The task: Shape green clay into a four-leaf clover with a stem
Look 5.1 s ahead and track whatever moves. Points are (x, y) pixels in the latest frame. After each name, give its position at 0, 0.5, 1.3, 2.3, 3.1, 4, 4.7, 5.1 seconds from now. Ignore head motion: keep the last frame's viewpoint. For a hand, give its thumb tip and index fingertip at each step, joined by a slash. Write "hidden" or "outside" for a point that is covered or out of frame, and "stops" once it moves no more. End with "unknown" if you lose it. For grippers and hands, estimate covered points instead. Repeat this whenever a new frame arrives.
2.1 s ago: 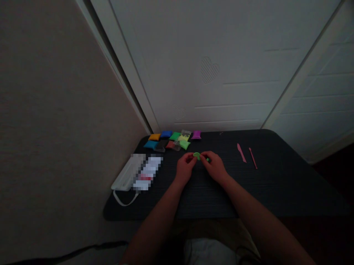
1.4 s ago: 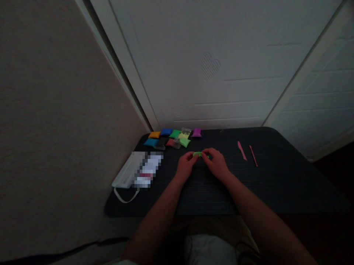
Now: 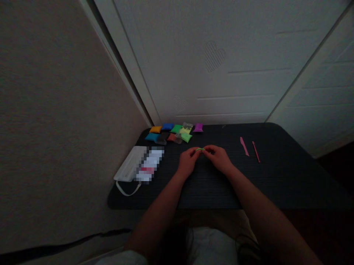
green clay leaf piece: (201, 149) (200, 149) (201, 148) (201, 148) (203, 149) (205, 160) stops
left hand: (200, 151)/(203, 150) (201, 151)/(203, 149) (200, 151)/(200, 148) (200, 151)/(199, 146) (201, 151)/(199, 148) (204, 159)/(206, 153) (202, 153)/(204, 151) (202, 152)/(203, 149)
right hand: (204, 151)/(202, 151) (203, 152)/(202, 151) (204, 150)/(203, 150) (204, 149)/(202, 150) (203, 150)/(203, 152) (210, 150)/(210, 148) (206, 151)/(204, 145) (204, 152)/(203, 150)

